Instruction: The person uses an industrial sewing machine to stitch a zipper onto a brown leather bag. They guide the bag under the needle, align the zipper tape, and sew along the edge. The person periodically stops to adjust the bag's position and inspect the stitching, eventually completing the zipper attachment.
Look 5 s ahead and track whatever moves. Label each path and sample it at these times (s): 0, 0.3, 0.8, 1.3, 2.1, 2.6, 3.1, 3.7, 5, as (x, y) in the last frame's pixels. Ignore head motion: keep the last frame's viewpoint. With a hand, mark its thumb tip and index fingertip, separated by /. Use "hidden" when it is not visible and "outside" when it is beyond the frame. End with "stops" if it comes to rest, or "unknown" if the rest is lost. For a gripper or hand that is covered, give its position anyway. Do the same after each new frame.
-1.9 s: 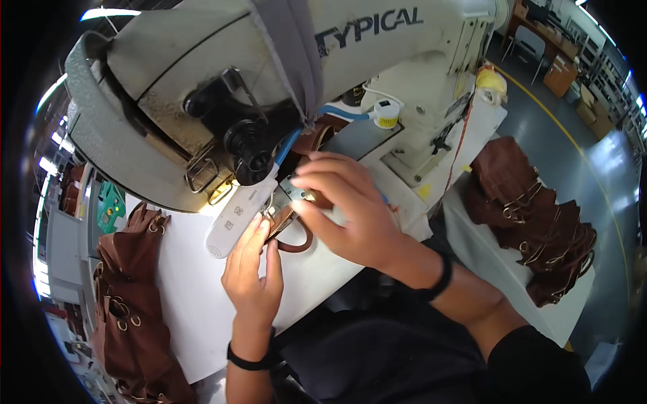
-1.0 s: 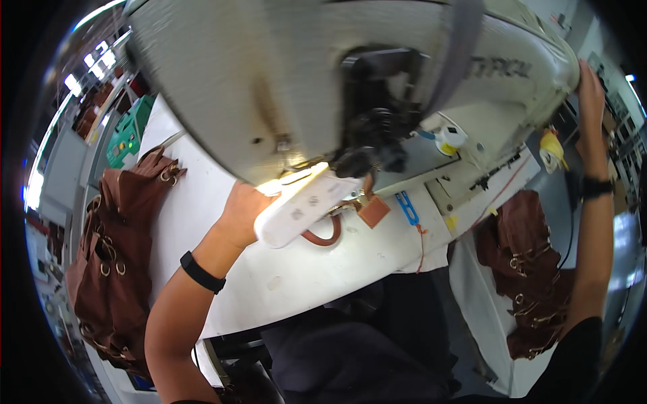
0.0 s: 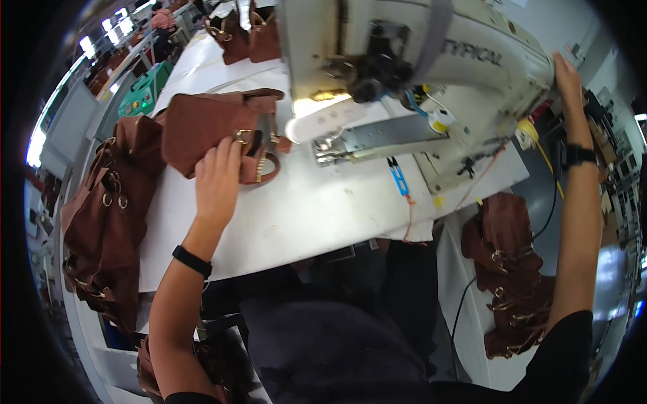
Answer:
brown leather zipper handbag: (212, 131) (208, 152) (206, 161) (210, 159) (209, 159) (163, 157) (201, 226) (202, 217) (213, 269)
blue thread snips: (398, 177) (398, 177) (395, 172) (295, 201) (277, 187) (361, 190) (391, 175) stops
left hand: (231, 168)/(234, 141) (225, 193)/(226, 167) (224, 202)/(227, 175) (225, 209)/(230, 178) (223, 204)/(227, 179) (171, 194)/(157, 173) (167, 267)/(154, 252) (110, 274)/(125, 252) (163, 311)/(170, 295)
right hand: (552, 49)/(549, 56) (558, 71)/(550, 71) (396, 179)/(399, 164) (300, 204)/(301, 217) (275, 189)/(281, 205) (348, 193)/(355, 196) (390, 186)/(396, 165) (302, 229)/(298, 239) (290, 293)/(291, 302)

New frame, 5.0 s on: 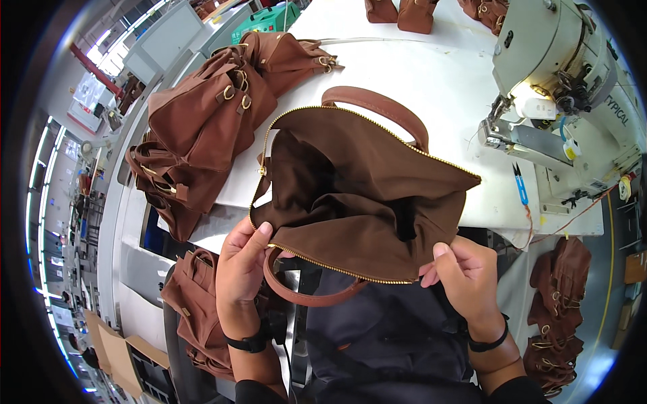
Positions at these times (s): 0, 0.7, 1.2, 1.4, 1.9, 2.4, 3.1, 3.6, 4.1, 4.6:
brown leather zipper handbag: (359, 197) (360, 231) (367, 234) (357, 237) (371, 174) (382, 152) (375, 177) (374, 173) (368, 171) (373, 175)
left hand: (263, 224)/(278, 210) (287, 276)/(275, 240) (291, 285)/(281, 255) (277, 296)/(266, 256) (302, 239)/(270, 154) (309, 195)/(284, 135) (270, 133)/(278, 146) (274, 122)/(280, 131) (272, 115)/(277, 124) (297, 154)/(302, 132)
right hand: (435, 248)/(425, 258) (426, 288)/(424, 279) (420, 297)/(428, 288) (420, 294)/(426, 284) (469, 193)/(455, 232) (487, 184)/(474, 207) (478, 187)/(461, 195) (480, 174)/(468, 192) (481, 162)/(472, 183) (479, 162)/(465, 174)

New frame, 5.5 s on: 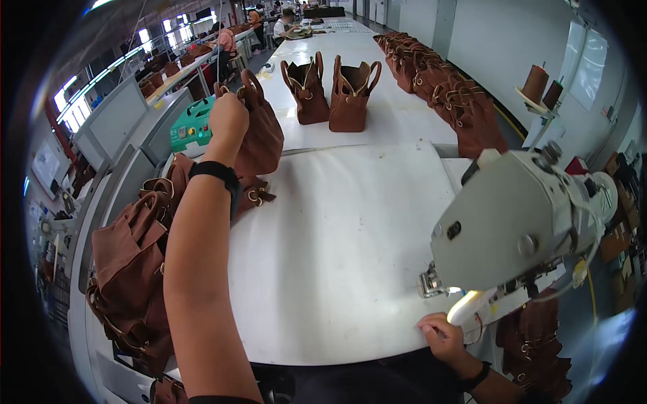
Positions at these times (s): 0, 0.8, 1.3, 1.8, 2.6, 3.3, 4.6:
brown leather zipper handbag: (255, 131) (275, 107) stops
brown leather zipper handbag: (129, 242) (114, 247) (125, 227) (244, 218) (314, 295) (306, 299) (314, 246)
left hand: (242, 99)/(235, 106) (183, 178)/(168, 180) (117, 178)/(113, 178) (155, 240)/(152, 229) (355, 380)/(356, 366) (336, 357)/(344, 348) (358, 234)/(362, 232)
right hand: (425, 329)/(422, 327) (434, 325)/(430, 330) (423, 322)/(419, 328) (418, 316)/(422, 322) (374, 357)/(363, 339) (379, 381)/(382, 372) (450, 308)/(450, 296)

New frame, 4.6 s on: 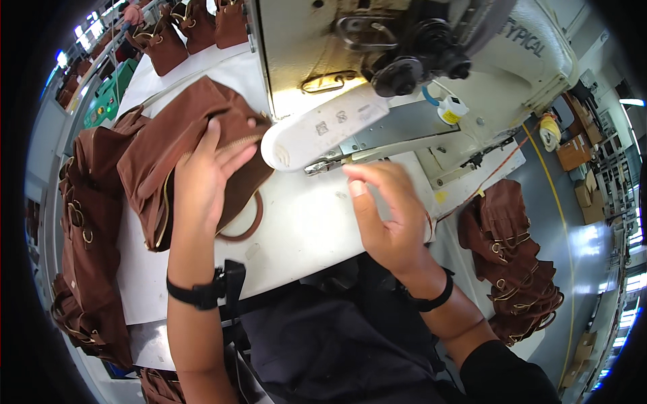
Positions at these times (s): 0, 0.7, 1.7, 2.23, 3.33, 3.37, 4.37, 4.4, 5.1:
brown leather zipper handbag: (187, 157) (205, 139) (201, 163) (197, 175) (206, 177) (207, 176) (214, 174) (214, 173) (230, 171)
left hand: (214, 119)/(229, 121) (255, 105)/(271, 93) (258, 133)/(256, 119) (254, 171)/(260, 145) (280, 182)/(279, 159) (280, 181)/(281, 158) (270, 153)/(267, 136) (268, 151)/(267, 135) (270, 152)/(257, 131)
right hand: (355, 188)/(350, 171) (324, 135)/(335, 118) (318, 167)/(329, 131) (338, 185)/(344, 169) (356, 167)/(362, 156) (359, 159)/(363, 145) (305, 127)/(310, 119) (306, 126)/(310, 117) (326, 124)/(340, 106)

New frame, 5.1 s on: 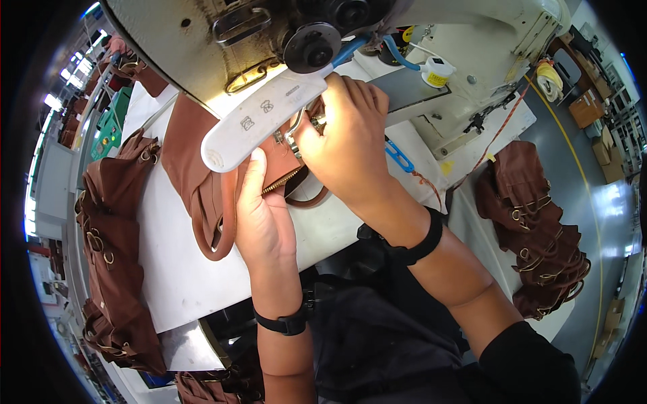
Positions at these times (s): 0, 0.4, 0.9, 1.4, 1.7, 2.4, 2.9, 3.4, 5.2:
brown leather zipper handbag: (217, 177) (221, 183) (220, 164) (216, 158) (208, 154) (209, 175) (210, 174) (211, 175) (240, 165)
sewing machine handwheel: (559, 18) (559, 18) (559, 18) (559, 18) (559, 18) hidden hidden (566, 6) hidden
left hand: (251, 151)/(239, 133) (249, 177)/(241, 158) (267, 162)/(254, 144) (235, 177)/(224, 155) (265, 176)/(240, 156) (255, 194)/(275, 157) (262, 187)/(274, 154) (269, 182)/(277, 154) (256, 185)/(259, 158)

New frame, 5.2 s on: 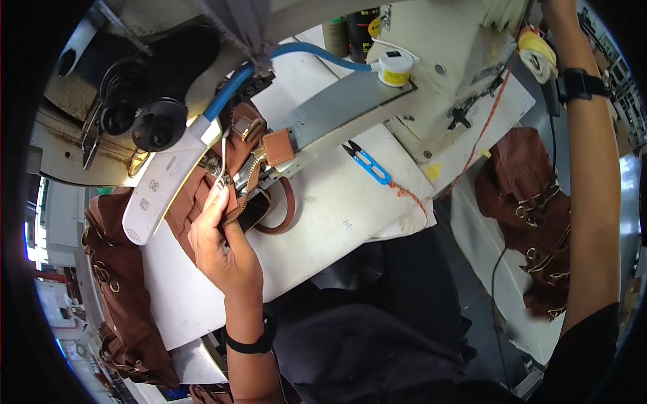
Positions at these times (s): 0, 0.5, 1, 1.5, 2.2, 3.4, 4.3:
brown leather zipper handbag: (207, 197) (199, 205) (175, 201) (187, 210) (171, 215) (188, 213) (164, 211)
left hand: (226, 214)/(223, 189) (234, 211)/(229, 182) (229, 221)/(233, 188) (226, 221)/(227, 184) (232, 220)/(235, 190) (240, 207)/(244, 194) (231, 215)/(231, 198)

